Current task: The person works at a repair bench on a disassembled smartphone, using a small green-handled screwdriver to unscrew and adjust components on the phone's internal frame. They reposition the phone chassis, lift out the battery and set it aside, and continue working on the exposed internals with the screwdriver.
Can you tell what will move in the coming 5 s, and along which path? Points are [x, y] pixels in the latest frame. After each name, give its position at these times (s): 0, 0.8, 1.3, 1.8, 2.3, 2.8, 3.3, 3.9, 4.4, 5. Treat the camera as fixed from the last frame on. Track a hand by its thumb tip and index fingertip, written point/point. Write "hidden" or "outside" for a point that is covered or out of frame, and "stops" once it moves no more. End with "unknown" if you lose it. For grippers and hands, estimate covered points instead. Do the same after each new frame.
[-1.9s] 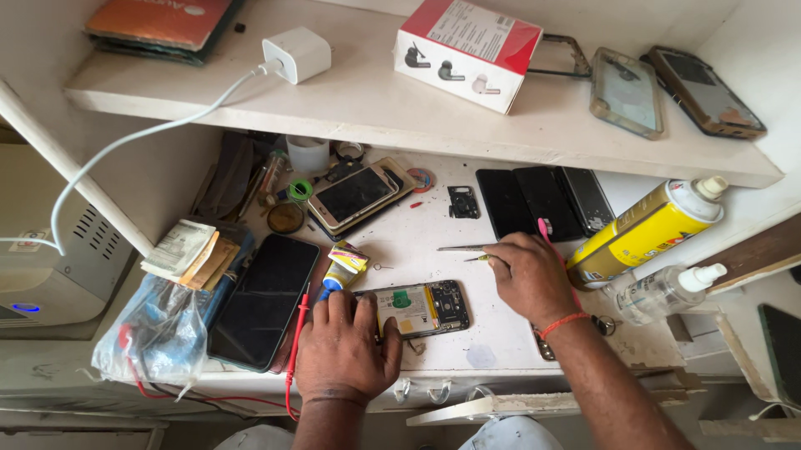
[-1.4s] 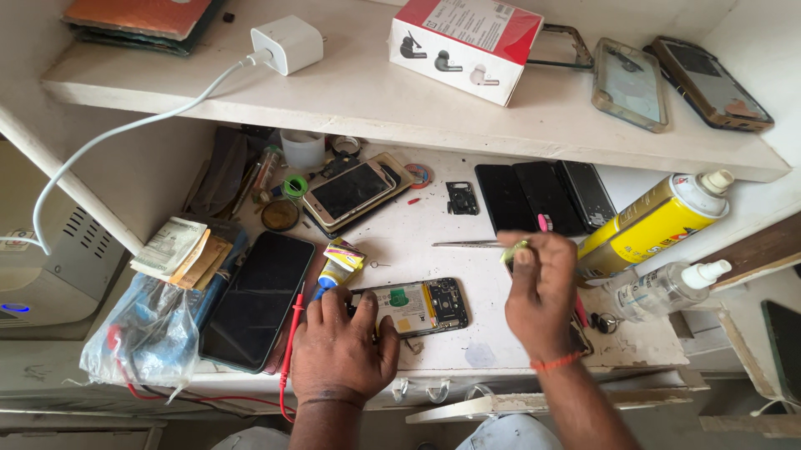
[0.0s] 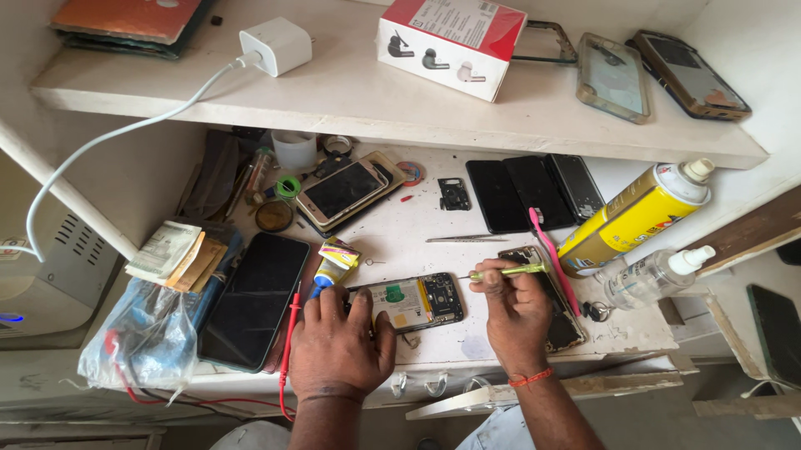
small green-handled screwdriver: [507, 271] [498, 268] [492, 272] [480, 277] [489, 271] [481, 275] [480, 271] stops
right hand: [487, 274]/[489, 261] [478, 284]/[527, 243] [476, 286]/[519, 245] [466, 292]/[500, 251] [470, 284]/[509, 245] [472, 289]/[502, 250] [459, 282]/[495, 242] [473, 285]/[502, 244] [474, 281]/[513, 237] [470, 284]/[507, 241]

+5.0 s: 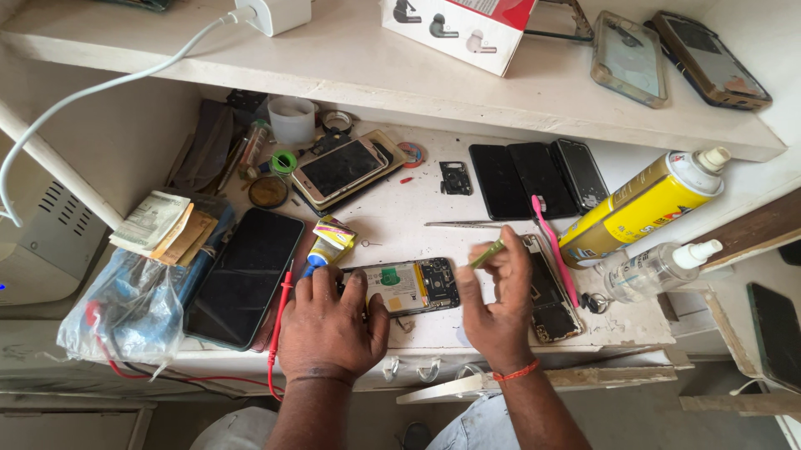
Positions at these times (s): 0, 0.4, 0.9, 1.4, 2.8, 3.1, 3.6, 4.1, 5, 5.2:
small green-handled screwdriver: [483, 256] [475, 263] [479, 256] [478, 255] [481, 249] [481, 251] [481, 254] [483, 251] [470, 255] [464, 254]
right hand: [467, 271]/[508, 229] [459, 277]/[501, 237] [458, 268]/[495, 226] [470, 263]/[491, 221] [471, 265]/[494, 213] [472, 265]/[496, 214] [474, 266]/[499, 214] [471, 266]/[502, 213] [459, 268]/[492, 217] [454, 268]/[485, 217]

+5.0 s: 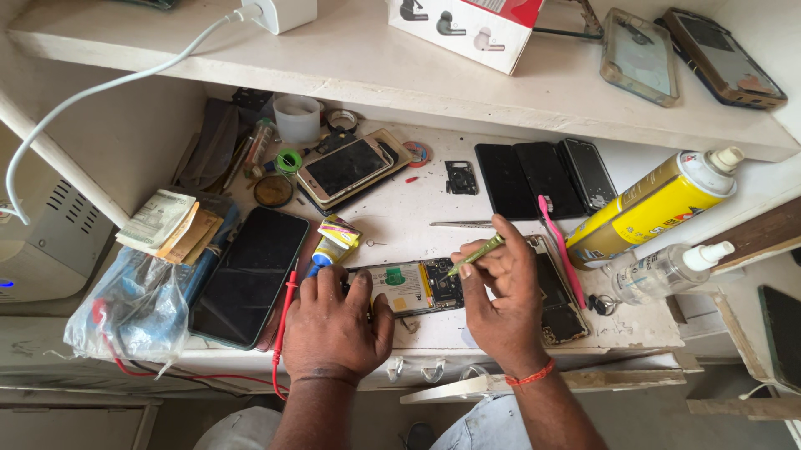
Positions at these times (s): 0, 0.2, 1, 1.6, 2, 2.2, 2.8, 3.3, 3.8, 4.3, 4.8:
small green-handled screwdriver: [476, 255] [469, 254] [450, 257] [437, 255] [435, 247] [435, 250] [444, 248] [453, 251] [447, 243] [450, 239] [453, 244]
right hand: [464, 268]/[498, 218] [459, 268]/[491, 218] [432, 269]/[456, 227] [433, 268]/[435, 224] [428, 263]/[434, 214] [418, 266]/[431, 218] [439, 259]/[444, 219] [459, 247]/[464, 209] [436, 250]/[438, 209] [442, 250]/[450, 198] [451, 250]/[460, 203]

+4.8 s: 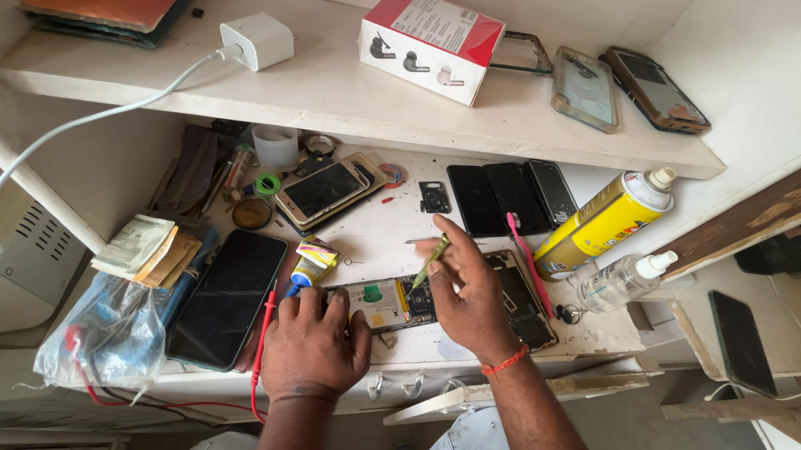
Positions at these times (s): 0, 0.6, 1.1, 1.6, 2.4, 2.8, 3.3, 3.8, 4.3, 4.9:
small green-handled screwdriver: [429, 261] [430, 264] [432, 264] [434, 263] [435, 265] [455, 251] [448, 249] stops
right hand: [427, 267]/[434, 222] [427, 271]/[433, 224] [431, 271]/[443, 222] [429, 274]/[443, 222] [433, 273]/[449, 222] [449, 258]/[478, 214] [440, 257]/[463, 212] [438, 255]/[458, 210] stops

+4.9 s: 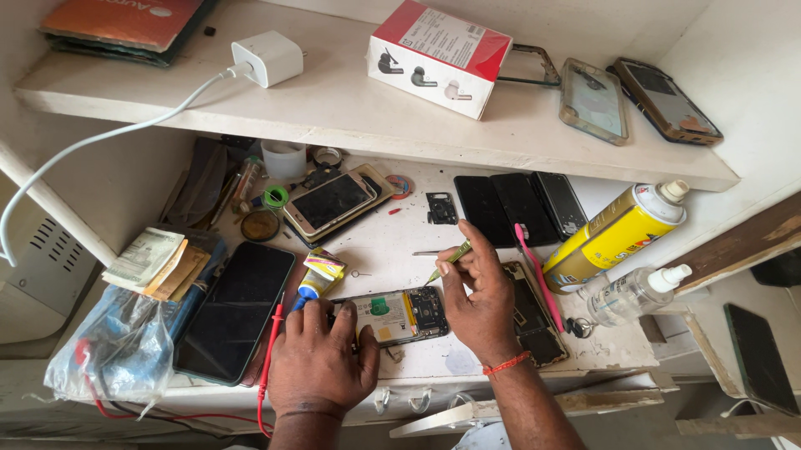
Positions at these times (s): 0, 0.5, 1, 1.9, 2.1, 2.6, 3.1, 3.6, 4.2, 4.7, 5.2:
small green-handled screwdriver: [451, 260] [443, 259] [444, 261] [446, 259] [444, 258] [439, 260] [433, 256] [437, 258] stops
right hand: [444, 267]/[462, 222] [429, 266]/[445, 228] [431, 263]/[444, 228] [436, 270]/[452, 225] [436, 270]/[448, 224] [422, 270]/[441, 222] [427, 265]/[430, 220] [425, 262]/[434, 223] [433, 267]/[443, 224] stops

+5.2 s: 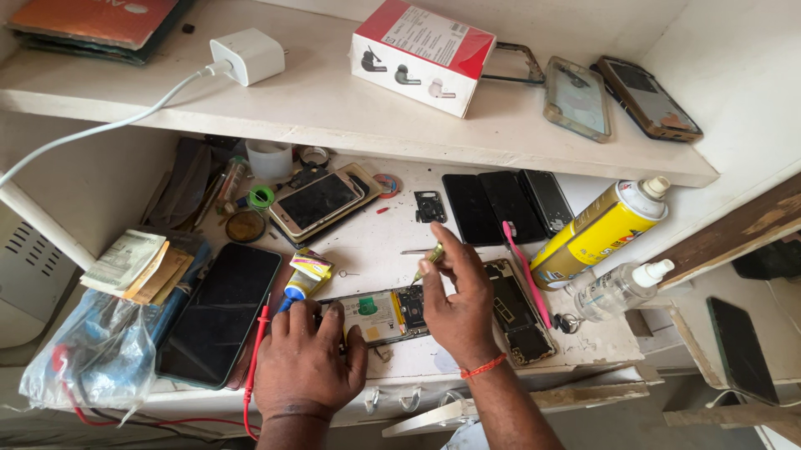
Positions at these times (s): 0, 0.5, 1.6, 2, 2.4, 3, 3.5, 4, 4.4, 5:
small green-handled screwdriver: [431, 259] [433, 256] [459, 263] [448, 257] [448, 258] [461, 275] [467, 279] [461, 290] [470, 281] [455, 273]
right hand: [425, 266]/[436, 224] [426, 262]/[443, 220] [459, 269]/[476, 230] [437, 271]/[458, 224] [435, 268]/[461, 221] [450, 281]/[477, 236] [456, 284]/[484, 240] [450, 296]/[477, 250] [458, 288]/[497, 240] [454, 283]/[449, 253]

